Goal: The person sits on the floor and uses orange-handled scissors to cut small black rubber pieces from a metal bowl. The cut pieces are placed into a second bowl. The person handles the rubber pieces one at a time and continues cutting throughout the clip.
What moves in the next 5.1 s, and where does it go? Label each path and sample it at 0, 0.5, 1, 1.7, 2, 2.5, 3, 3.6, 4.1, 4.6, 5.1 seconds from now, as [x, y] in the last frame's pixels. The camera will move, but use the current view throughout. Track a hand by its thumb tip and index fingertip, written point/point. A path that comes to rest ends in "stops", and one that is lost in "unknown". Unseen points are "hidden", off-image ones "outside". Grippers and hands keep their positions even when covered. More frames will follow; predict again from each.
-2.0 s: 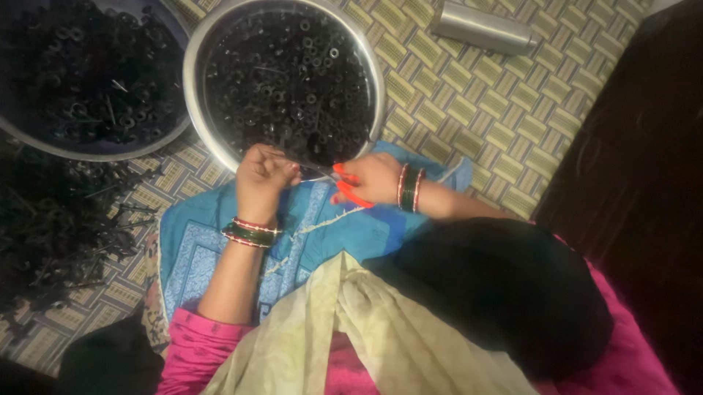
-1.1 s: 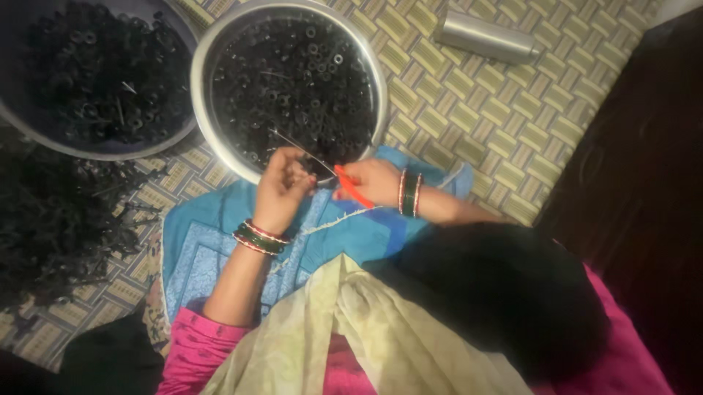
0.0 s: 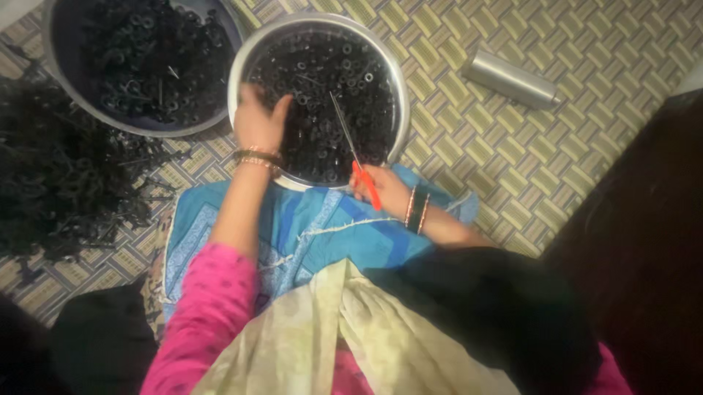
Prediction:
orange-handled scissors: [357, 160] [359, 154] [354, 158] [350, 168] [351, 168] [354, 163] [349, 172] [352, 174] [354, 168] [387, 146] [382, 137]
black rubber piece: hidden [279, 110] [303, 121] [312, 141] [315, 143] [312, 148] [324, 147] [329, 156] [325, 168] hidden hidden
left hand: [287, 99]/[257, 92] [282, 119]/[277, 103] [305, 128]/[309, 121] [328, 154]/[324, 136] [329, 159]/[327, 143] [325, 160]/[327, 150] [323, 152]/[317, 146] [331, 166]/[327, 150] [328, 180]/[326, 156] [306, 136]/[313, 116] [329, 127]/[329, 117]
right hand: [355, 184]/[355, 185] [356, 175]/[354, 179] [345, 182]/[362, 177] [345, 190]/[364, 182] [349, 187]/[360, 183] [350, 186]/[362, 188] [347, 196]/[363, 188] [353, 200]/[369, 197] [354, 195]/[361, 196] [369, 179]/[366, 148] [370, 168]/[368, 157]

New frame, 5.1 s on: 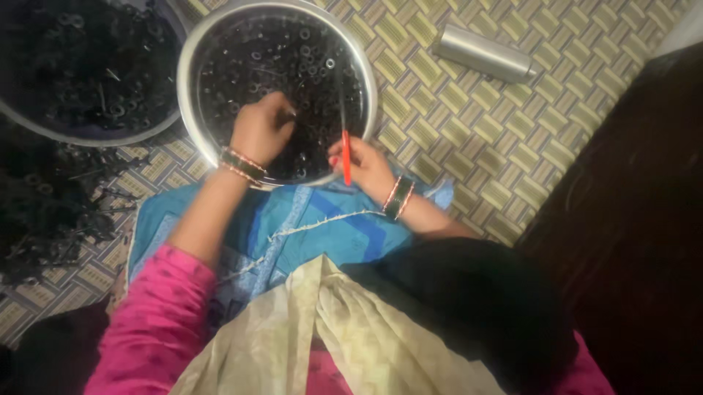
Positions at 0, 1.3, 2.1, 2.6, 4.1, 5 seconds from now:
orange-handled scissors: [345, 128] [322, 168] [324, 166] [325, 164] [326, 161] [339, 146]
black rubber piece: [287, 115] [281, 147] [290, 151] [289, 152] [299, 150] hidden
left hand: [288, 122]/[287, 112] [300, 161]/[290, 146] [304, 163]/[305, 152] [302, 165]/[305, 154] [303, 160]/[299, 141] [248, 102]/[254, 74]
right hand: [336, 162]/[333, 151] [322, 193]/[342, 181] [323, 192]/[344, 187] [336, 188]/[335, 190] [338, 186]/[337, 186] [343, 172]/[341, 173]

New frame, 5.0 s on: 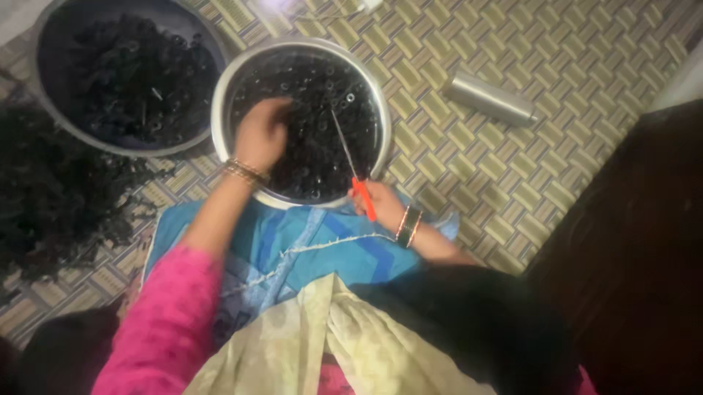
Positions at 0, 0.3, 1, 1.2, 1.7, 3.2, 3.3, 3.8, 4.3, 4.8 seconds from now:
orange-handled scissors: [354, 172] [355, 173] [349, 174] [344, 182] [341, 186] [343, 185] [344, 185] [341, 193] [343, 189] [342, 187]
black rubber piece: hidden hidden [300, 135] [305, 147] [302, 157] [313, 154] [314, 154] [317, 173] [317, 174] [314, 180]
left hand: [276, 126]/[284, 101] [295, 111]/[309, 93] [303, 146]/[296, 133] [314, 157]/[309, 149] [316, 171]/[315, 155] [311, 165]/[305, 158] [310, 166]/[304, 157] [319, 178]/[309, 172] [324, 185]/[320, 170] [322, 194]/[317, 173]
right hand: [356, 196]/[353, 198] [356, 197]/[354, 198] [346, 199]/[350, 195] [339, 207]/[355, 192] [343, 206]/[349, 203] [348, 211]/[350, 206] [348, 212]/[350, 208] [340, 220]/[358, 211] [349, 212]/[350, 211] [346, 210]/[350, 209]

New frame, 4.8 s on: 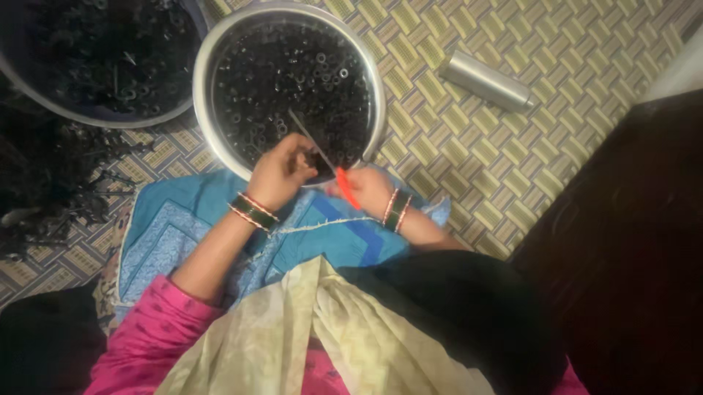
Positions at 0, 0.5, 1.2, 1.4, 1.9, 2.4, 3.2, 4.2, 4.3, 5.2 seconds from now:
orange-handled scissors: [332, 168] [345, 153] [347, 153] [339, 159] [334, 166] [334, 167] [338, 162] [334, 169] [334, 169] [341, 161]
black rubber piece: hidden hidden [291, 113] [292, 120] [294, 133] [300, 141] [299, 124] [305, 151] [309, 153] [185, 146]
left hand: [311, 175]/[306, 152] [221, 141]/[229, 131] [294, 116]/[299, 110] [304, 128]/[303, 119] [311, 146]/[302, 135] [315, 159]/[313, 141] [294, 136]/[294, 128] [309, 156]/[304, 146] [312, 159]/[308, 148] [191, 163]/[184, 138]
right hand: [336, 192]/[340, 191] [340, 175]/[351, 187] [340, 175]/[349, 180] [333, 185]/[351, 178] [328, 192]/[348, 186] [330, 192]/[344, 189] [336, 188]/[345, 184] [336, 192]/[337, 192] [336, 192]/[337, 190] [337, 184]/[337, 184]

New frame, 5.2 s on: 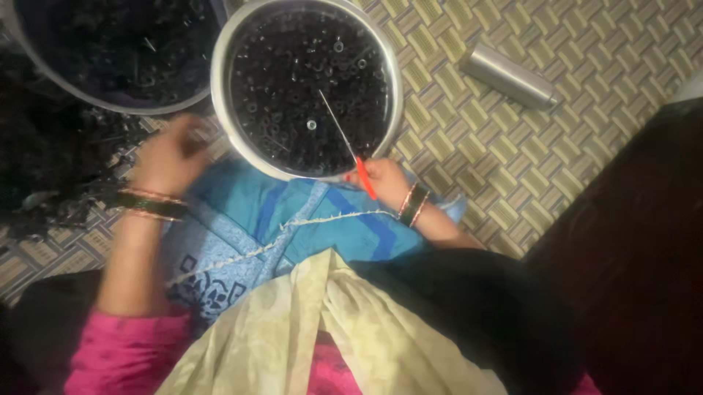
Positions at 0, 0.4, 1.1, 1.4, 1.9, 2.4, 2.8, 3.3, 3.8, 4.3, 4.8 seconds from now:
orange-handled scissors: [354, 154] [355, 153] [354, 153] [345, 162] [345, 161] [346, 162] [345, 163] [346, 162] [346, 164] [344, 168] [347, 163]
black rubber piece: hidden hidden [289, 104] [303, 120] [304, 129] [311, 138] [315, 143] [312, 143] [319, 128] [319, 141] [324, 145]
left hand: [204, 152]/[197, 127] [290, 138]/[272, 127] [302, 121]/[286, 93] [311, 133]/[309, 123] [321, 141]/[317, 126] [326, 154]/[325, 134] [327, 161]/[328, 148] [322, 163]/[327, 148] [314, 139]/[308, 130] [317, 143]/[309, 137] [325, 155]/[321, 143]
right hand: [349, 177]/[348, 177] [349, 172]/[363, 184] [350, 174]/[354, 171] [342, 185]/[357, 174] [342, 186]/[358, 184] [341, 187]/[356, 182] [340, 187]/[358, 186] [347, 186]/[354, 186] [351, 190]/[356, 189] [340, 193]/[360, 193] [348, 187]/[354, 187]

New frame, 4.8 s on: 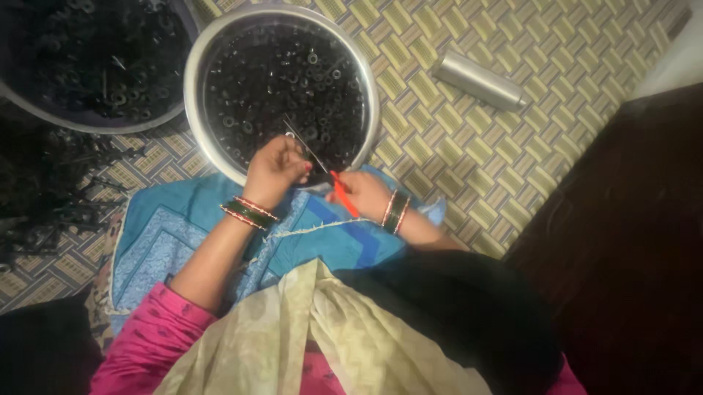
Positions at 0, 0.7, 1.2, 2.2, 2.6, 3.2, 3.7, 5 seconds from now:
orange-handled scissors: [327, 172] [330, 166] [363, 140] [355, 138] [338, 101] [344, 95] [314, 62] [319, 164]
black rubber piece: [303, 156] [232, 152] hidden hidden hidden hidden hidden hidden
black rubber piece: hidden hidden hidden hidden [295, 105] [311, 136] [306, 154] [278, 132]
left hand: [305, 165]/[301, 154] [235, 166]/[235, 140] [324, 82]/[338, 63] [277, 108]/[275, 99] [304, 110]/[295, 95] [321, 142]/[322, 136] [320, 160]/[314, 156] [297, 142]/[295, 131]
right hand: [330, 196]/[335, 196] [328, 192]/[339, 192] [344, 180]/[344, 144] [340, 170]/[341, 163] [340, 124]/[333, 129] [327, 133]/[330, 124] [316, 75]/[320, 101] [323, 188]/[336, 182]

